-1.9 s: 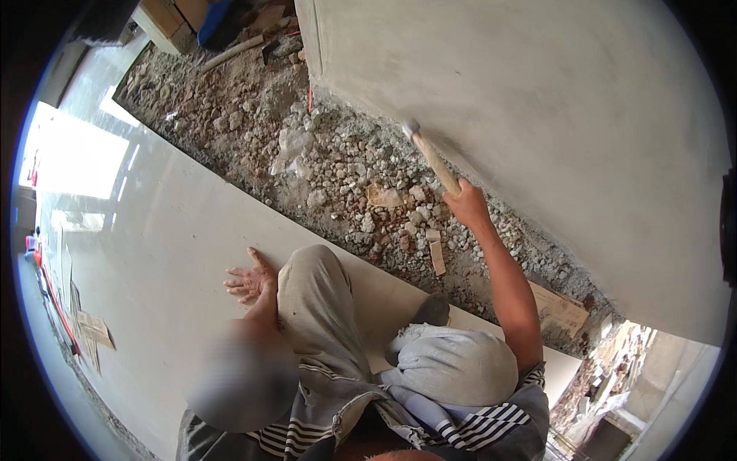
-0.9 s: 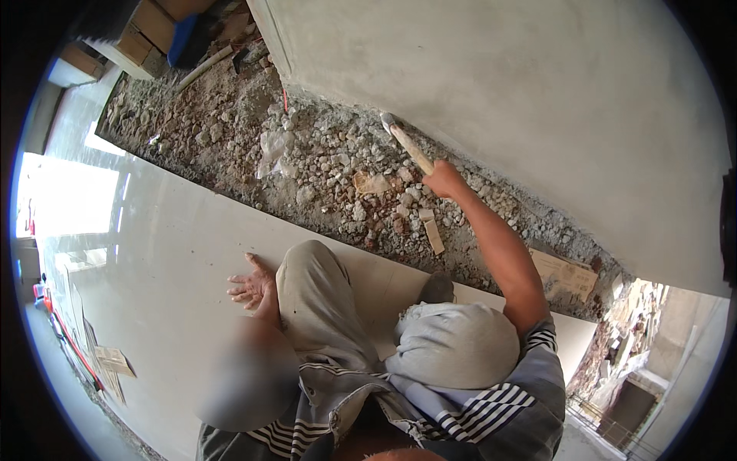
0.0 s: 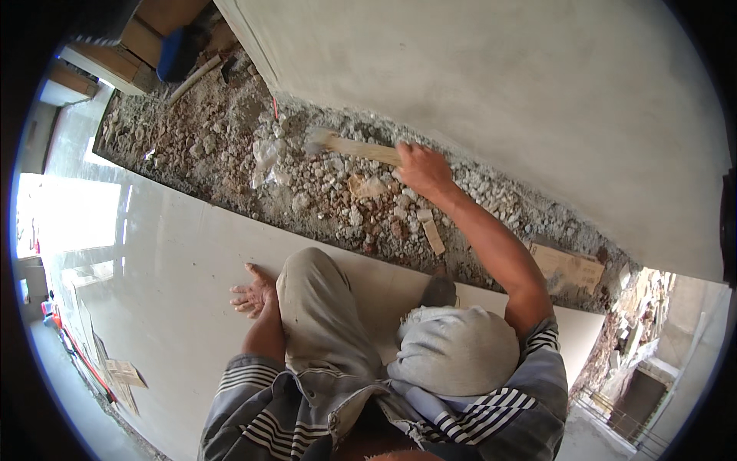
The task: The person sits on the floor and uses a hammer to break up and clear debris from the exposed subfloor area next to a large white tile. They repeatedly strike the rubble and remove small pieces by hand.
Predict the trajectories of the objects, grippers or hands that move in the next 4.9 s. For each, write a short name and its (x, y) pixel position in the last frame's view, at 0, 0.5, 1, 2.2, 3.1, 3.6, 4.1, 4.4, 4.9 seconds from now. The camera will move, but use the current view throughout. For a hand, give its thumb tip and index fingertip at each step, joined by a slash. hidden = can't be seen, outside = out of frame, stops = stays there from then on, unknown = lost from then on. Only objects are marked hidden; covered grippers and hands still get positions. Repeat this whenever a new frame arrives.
wooden-handled hammer: (352, 148) (367, 148) (387, 149) (414, 165) (442, 163) (433, 156) (421, 150) (363, 181) (368, 167)
right hand: (406, 163)/(404, 155) (416, 168)/(416, 161) (430, 179)/(433, 172) (437, 204)/(450, 197) (475, 189)/(475, 180) (471, 180)/(471, 172) (457, 177)/(459, 166) (423, 190)/(418, 176) (426, 182)/(424, 177)

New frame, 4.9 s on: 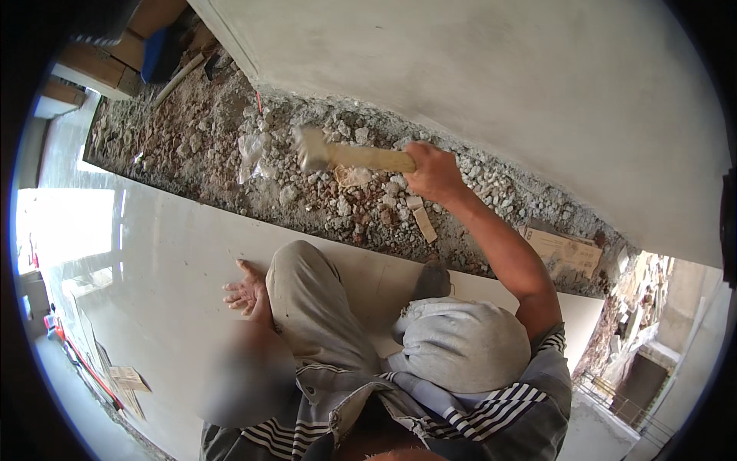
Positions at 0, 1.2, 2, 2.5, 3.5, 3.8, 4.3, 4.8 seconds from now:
wooden-handled hammer: (354, 156) (396, 129) (337, 162) (335, 160) (319, 158) (389, 134) (399, 137) (290, 170)
right hand: (413, 169)/(411, 163) (435, 152)/(437, 143) (398, 167)/(400, 163) (395, 161)/(390, 148) (382, 165)/(379, 154) (429, 152)/(427, 141) (438, 161)/(438, 151) (350, 188)/(355, 165)

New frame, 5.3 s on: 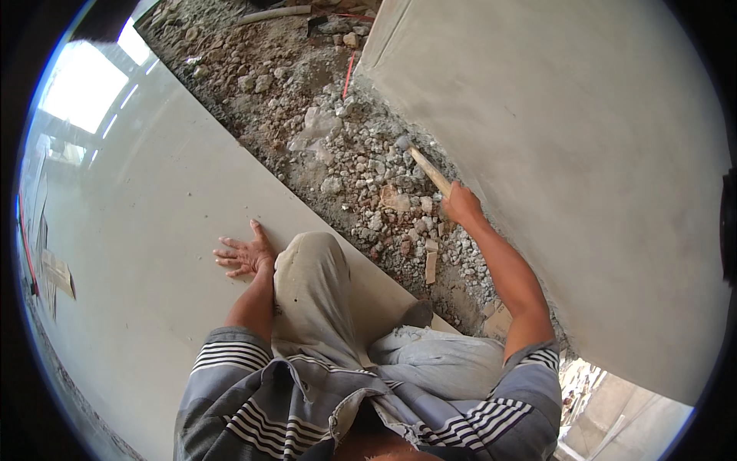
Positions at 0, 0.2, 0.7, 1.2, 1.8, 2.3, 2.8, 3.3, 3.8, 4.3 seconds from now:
wooden-handled hammer: (426, 166) (364, 153) (389, 147) (376, 144) (349, 144) (371, 128) (372, 132) (372, 130) (373, 124) (372, 132)
right hand: (447, 194)/(453, 188) (409, 188)/(416, 178) (426, 189)/(433, 178) (412, 186)/(419, 173) (391, 186)/(398, 168) (405, 172)/(411, 159) (402, 173)/(408, 163) (402, 169)/(408, 164) (401, 162)/(407, 155) (400, 163)/(408, 157)

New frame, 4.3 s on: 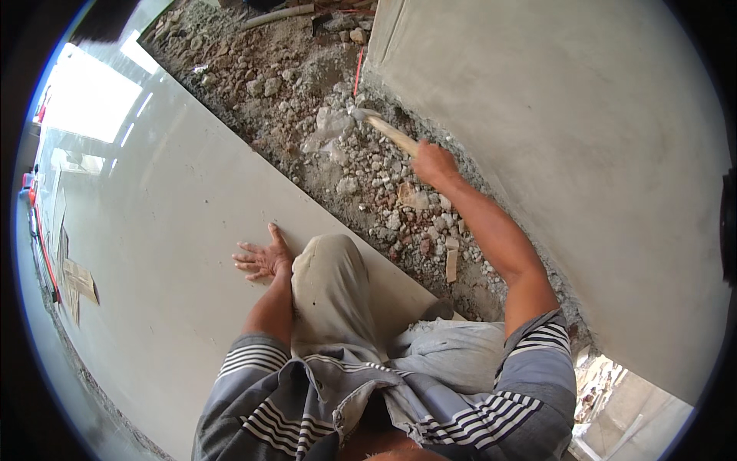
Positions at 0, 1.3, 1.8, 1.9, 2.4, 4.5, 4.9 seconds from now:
wooden-handled hammer: (386, 129) (328, 118) (378, 113) (336, 101) (352, 110) (465, 204) (476, 201)
right hand: (416, 160)/(424, 153) (375, 152)/(383, 140) (407, 144)/(413, 133) (380, 140)/(387, 125) (391, 147)/(398, 134) (467, 249)/(477, 240) (470, 254)/(483, 246)

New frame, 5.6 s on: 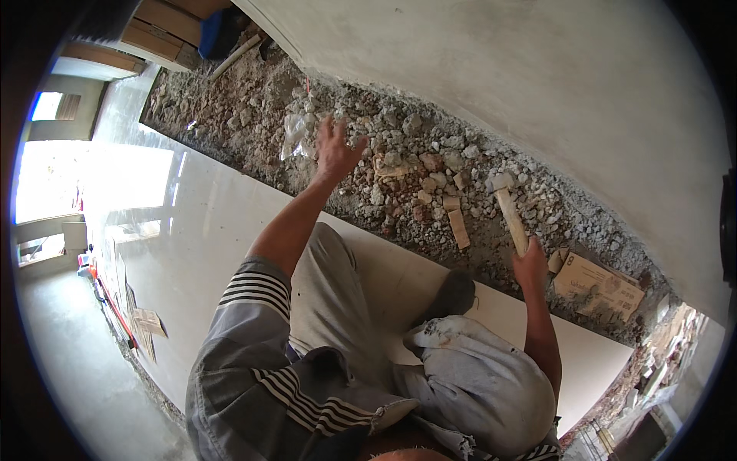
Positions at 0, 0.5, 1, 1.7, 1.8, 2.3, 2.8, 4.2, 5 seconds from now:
wooden-handled hammer: (509, 210) (503, 215) (501, 217) (500, 218) (500, 217) (500, 217) (503, 225) stops
stack of flattened cardboard: (597, 286) (597, 286) (597, 286) (597, 286) (597, 286) (597, 286) (597, 286) (605, 276) (562, 255)
left hand: (366, 139)/(345, 117) (461, 196)/(470, 167) (377, 142)/(376, 132) (420, 177)/(423, 145) (404, 171)/(407, 142) (353, 134)/(348, 108) (394, 183)/(403, 161) (369, 168)/(375, 162) (520, 238)/(515, 222)
right hand: (518, 253)/(529, 245) (509, 260)/(523, 254) (503, 260)/(517, 253) (500, 262)/(516, 253) (501, 262)/(516, 252) (498, 261)/(513, 251) (542, 252)/(572, 241) (596, 231)/(607, 222) (529, 220)/(535, 198)

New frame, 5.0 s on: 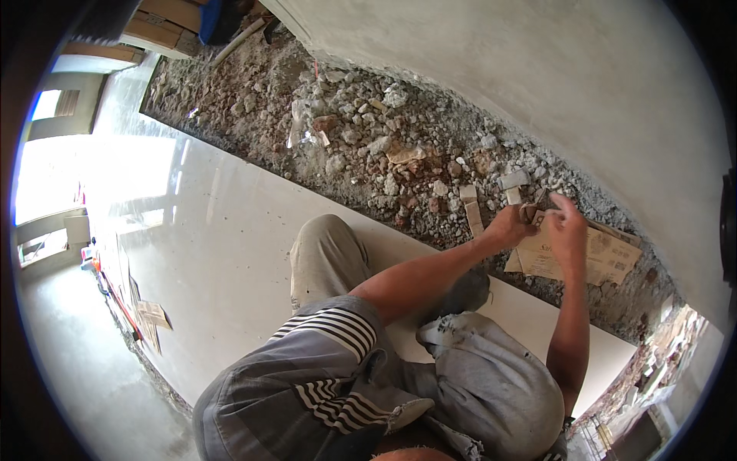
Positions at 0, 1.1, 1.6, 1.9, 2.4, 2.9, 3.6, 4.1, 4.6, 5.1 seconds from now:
stack of flattened cardboard: (576, 251) (572, 258) (580, 240) (579, 242) (591, 257) (612, 295) (673, 370) stops
left hand: (537, 233)/(531, 216) (520, 209)/(533, 175) (527, 234)/(531, 198) (512, 222)/(521, 193) (513, 232)/(525, 217) (521, 259)/(541, 235) (440, 180)/(443, 168) (251, 172)/(277, 166) (260, 213)/(261, 212) (450, 188)/(452, 160)
right hand: (548, 216)/(554, 194) (560, 245)/(568, 221) (565, 229)/(569, 210) (556, 233)/(562, 215) (557, 247)/(551, 227) (577, 275)/(574, 262) (599, 310)/(620, 307) (539, 244)/(560, 232) (518, 254)/(534, 238) (520, 245)/(529, 249)

